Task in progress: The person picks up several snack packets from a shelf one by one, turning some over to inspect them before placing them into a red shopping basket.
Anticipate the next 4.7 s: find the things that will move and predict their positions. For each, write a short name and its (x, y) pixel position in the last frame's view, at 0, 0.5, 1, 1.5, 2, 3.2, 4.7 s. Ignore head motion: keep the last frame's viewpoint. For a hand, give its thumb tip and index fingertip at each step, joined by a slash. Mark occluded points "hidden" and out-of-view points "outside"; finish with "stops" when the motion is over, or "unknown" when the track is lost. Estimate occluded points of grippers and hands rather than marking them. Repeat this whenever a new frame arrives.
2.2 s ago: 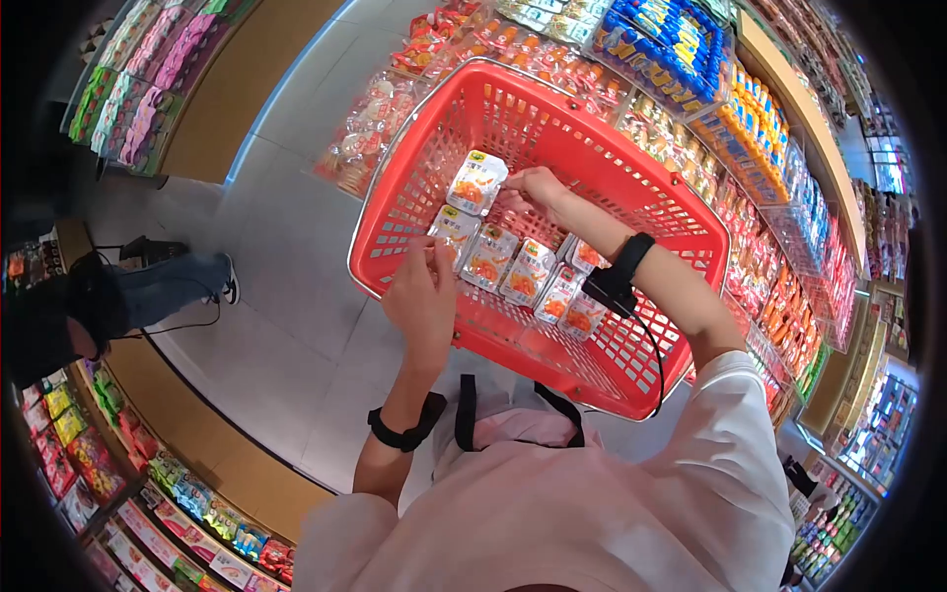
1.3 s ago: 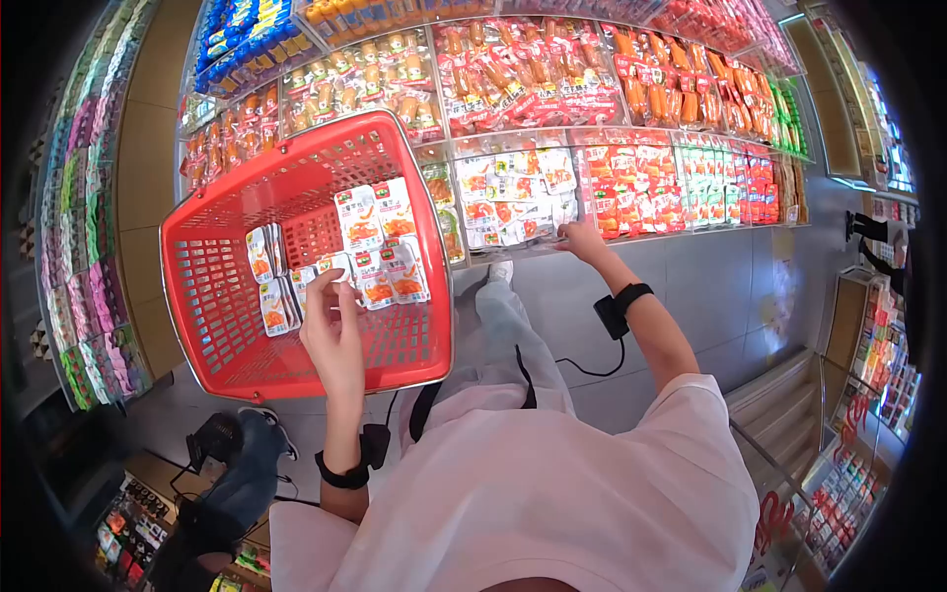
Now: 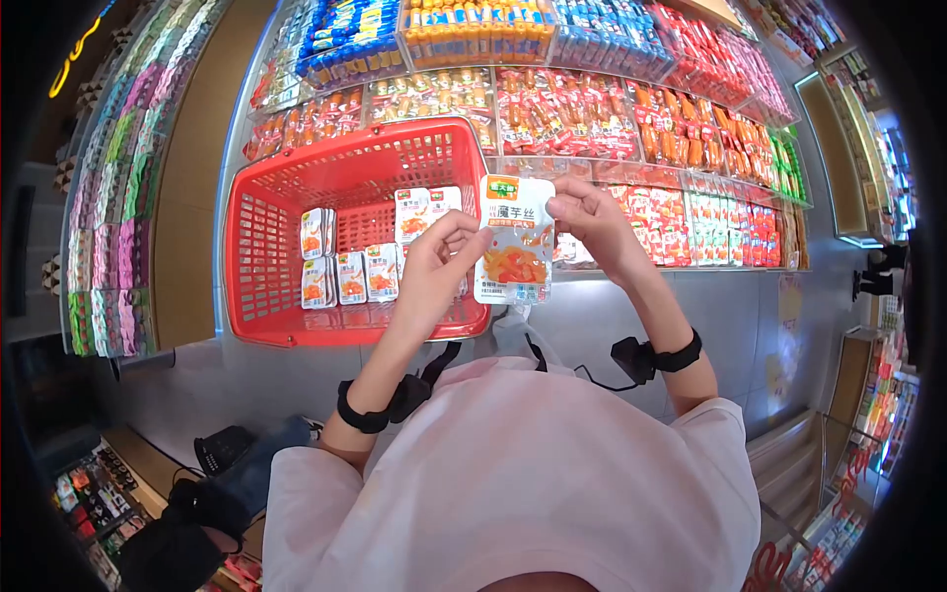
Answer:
white konjac snack packet with orange label: (515, 240) (492, 215) (416, 216) (357, 259) (357, 272) (381, 271) (381, 271)
left hand: (491, 238)/(488, 238) (406, 252)/(419, 240) (342, 251)/(356, 241) (258, 285)/(261, 278) (255, 291)/(252, 286) (349, 260)/(352, 254) (431, 241)/(447, 237)
right hand: (552, 199)/(533, 192) (468, 177)/(462, 201) (385, 177)/(379, 207) (342, 227)/(345, 222) (358, 252)/(357, 251) (609, 210)/(605, 219) (578, 218)/(570, 218)

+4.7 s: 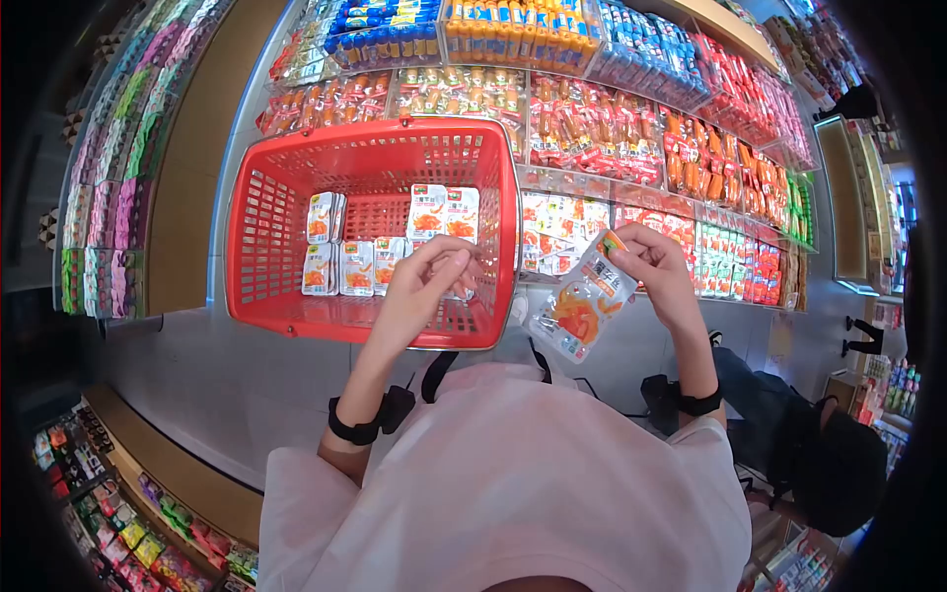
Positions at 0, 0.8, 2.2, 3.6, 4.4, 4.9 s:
white konjac snack packet with orange label: (586, 296) (451, 253) (494, 210) (384, 219) stops
left hand: (463, 257)/(478, 254) (408, 279)/(413, 271) (341, 278)/(338, 280) (299, 277)/(294, 274) stops
right hand: (613, 254)/(604, 251) (473, 244)/(467, 244) (455, 179)/(446, 217) (389, 204)/(395, 189) (395, 264)/(376, 238) (391, 268)/(381, 234)

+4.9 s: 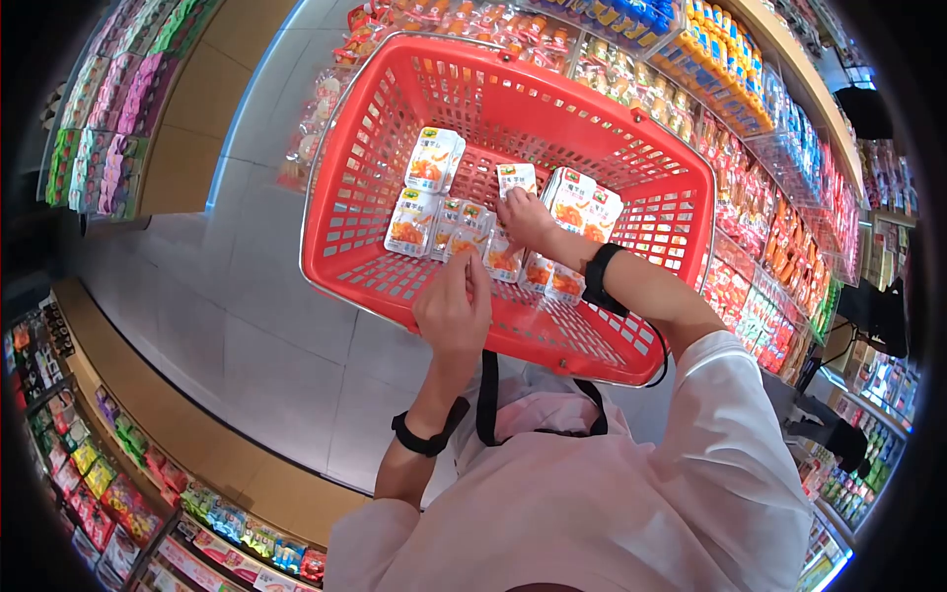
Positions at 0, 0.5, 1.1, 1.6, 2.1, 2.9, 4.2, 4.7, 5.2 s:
white konjac snack packet with orange label: (516, 191) (515, 180) (527, 172) (526, 177) (525, 189) stops
white konjac snack packet with orange label: hidden hidden hidden hidden hidden hidden (650, 292) (746, 315) (771, 367)
left hand: (473, 258)/(469, 253) (476, 256)/(471, 253) (479, 258)/(472, 254) (476, 259)/(472, 254) (472, 261)/(462, 256) (481, 257)/(476, 254) (655, 288)/(647, 279) (722, 319)/(719, 311) (764, 380)/(759, 367)
right hand: (507, 249)/(504, 205) (511, 198)/(494, 190) (500, 190)/(491, 182) (509, 193)/(496, 183) (504, 224)/(491, 209) (506, 222)/(503, 210) (665, 302)/(662, 299) (756, 331)/(760, 325) (787, 371)/(795, 363)

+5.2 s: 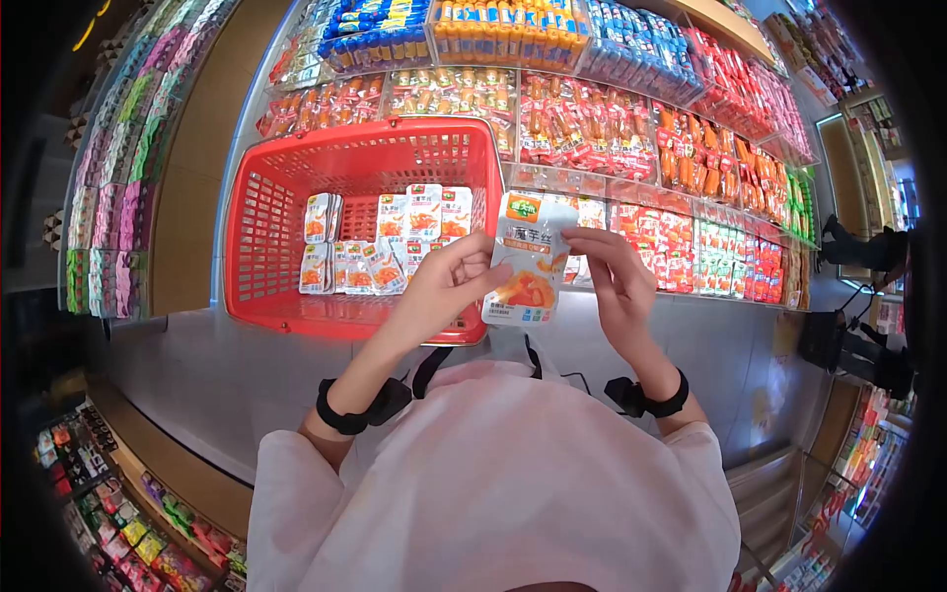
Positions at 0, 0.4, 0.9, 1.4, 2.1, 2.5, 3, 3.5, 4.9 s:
white konjac snack packet with orange label: (528, 259) (405, 257) (271, 271) (273, 262) (341, 218) (371, 207) (391, 216) stops
left hand: (510, 276)/(512, 267) (396, 269)/(401, 259) (294, 244)/(313, 266) (293, 225)/(321, 263) (327, 211)/(324, 212) (355, 206)/(355, 206) (381, 222)/(375, 228) (382, 242)/(374, 233) (399, 232)/(371, 214)
right hand: (589, 259)/(577, 241) (501, 250)/(487, 242) (454, 247)/(448, 243) (452, 231)/(449, 227) (455, 232)/(451, 226) (458, 229)/(452, 218) stops

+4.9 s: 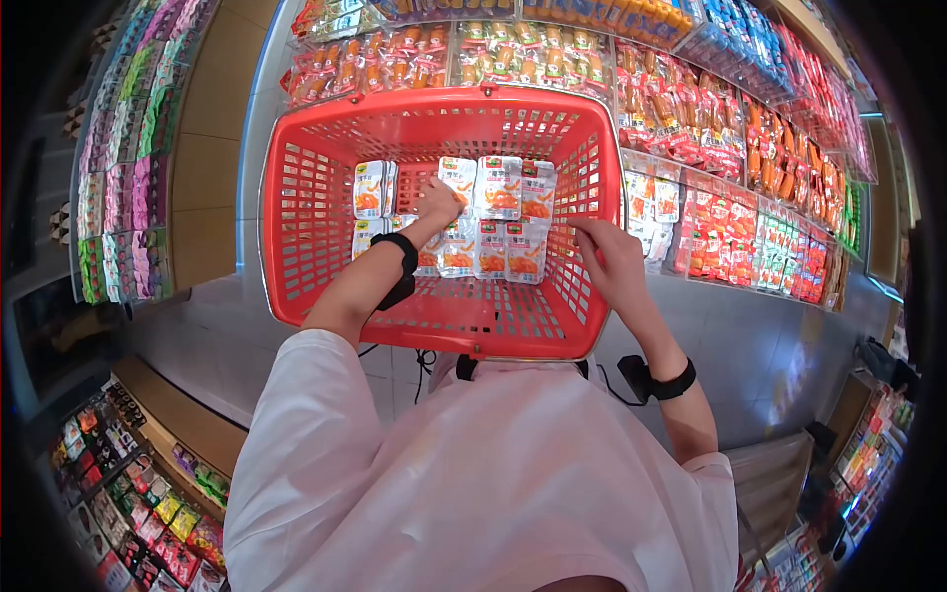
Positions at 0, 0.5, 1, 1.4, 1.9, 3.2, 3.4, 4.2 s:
white konjac snack packet with orange label: hidden hidden (642, 242) (645, 243) (717, 295) (697, 292) (769, 313) (770, 330)
left hand: (466, 206)/(433, 184) (461, 184)/(435, 183) (485, 222)/(475, 211) (559, 277)/(558, 267) (715, 318)/(703, 293) (696, 368)/(693, 331) (698, 378)/(710, 343) (681, 363)/(683, 338)
right hand: (580, 237)/(577, 225) (619, 229)/(617, 213) (664, 236)/(662, 231) (668, 240)/(667, 241) (721, 346)/(725, 350) (752, 269)/(725, 242) (799, 279)/(760, 286) (805, 307)/(774, 319)

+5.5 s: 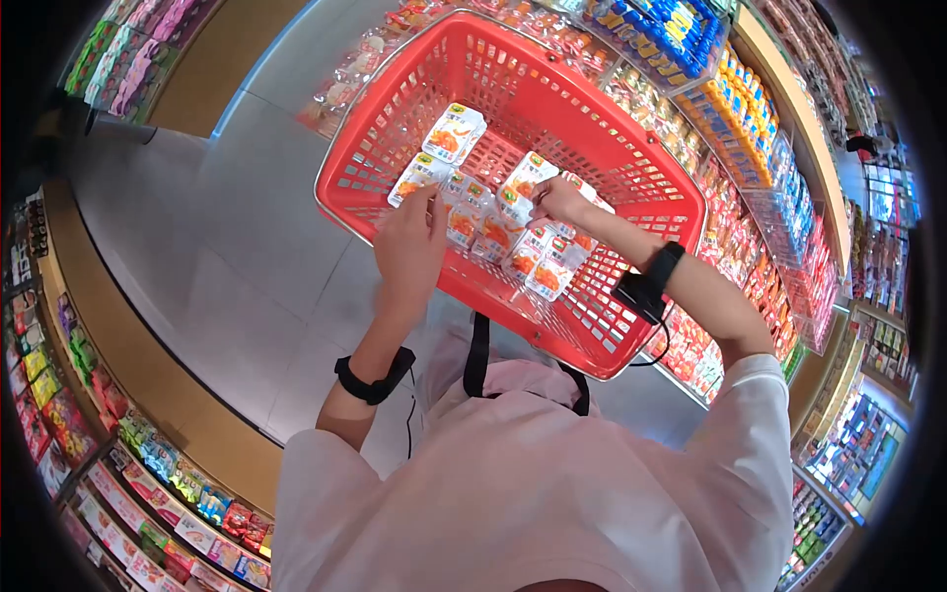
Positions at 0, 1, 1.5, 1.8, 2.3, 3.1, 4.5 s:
white konjac snack packet with yellow label: hidden hidden (646, 273) (645, 273) (723, 349) (776, 359) (572, 215)
left hand: (441, 202)/(434, 197) (602, 286)/(603, 272) (637, 322)/(637, 311) (641, 327)/(639, 318) (713, 368)/(710, 346) (739, 367)/(734, 352) (436, 175)/(438, 162)
right hand: (535, 205)/(530, 206) (773, 287)/(758, 287) (639, 285)/(646, 275) (639, 286)/(643, 280) (718, 370)/(726, 364) (780, 345)/(770, 360) (602, 212)/(601, 224)

